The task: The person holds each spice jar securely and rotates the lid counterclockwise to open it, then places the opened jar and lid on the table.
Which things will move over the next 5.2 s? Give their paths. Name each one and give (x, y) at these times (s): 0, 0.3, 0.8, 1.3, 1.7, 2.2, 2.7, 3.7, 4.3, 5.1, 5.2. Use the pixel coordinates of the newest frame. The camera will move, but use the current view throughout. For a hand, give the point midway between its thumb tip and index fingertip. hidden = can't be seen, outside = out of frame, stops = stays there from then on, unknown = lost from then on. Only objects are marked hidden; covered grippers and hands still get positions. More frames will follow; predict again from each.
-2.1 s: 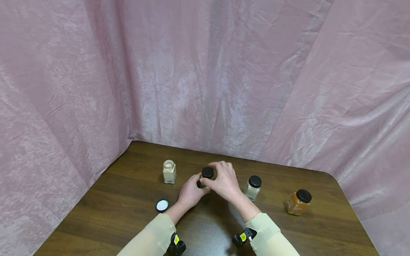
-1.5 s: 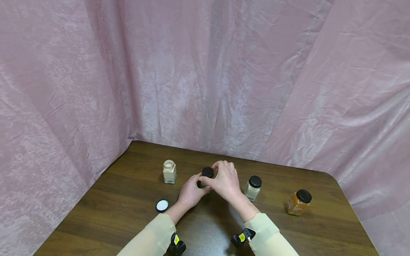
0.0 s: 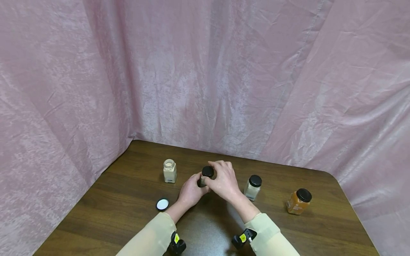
black lid of the tan spice jar: (208, 171) (207, 171) (208, 171) (208, 171) (208, 171) (208, 171) (210, 165) (220, 186) (215, 208) (206, 214) (206, 214)
right hand: (204, 169) (203, 170) (203, 172) (204, 172) (204, 171) (205, 171) (205, 165) (215, 185) (212, 207) (205, 214) (206, 215)

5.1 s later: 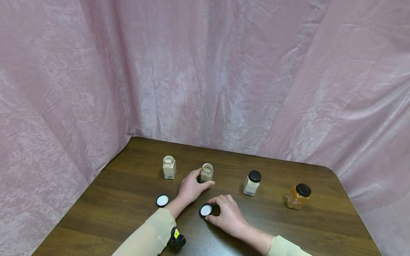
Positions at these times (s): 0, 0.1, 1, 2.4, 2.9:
left hand: (207, 174) (207, 174) (205, 170) (240, 165) (246, 175)
right hand: (205, 210) (206, 210) (211, 207) (261, 173) (260, 172)

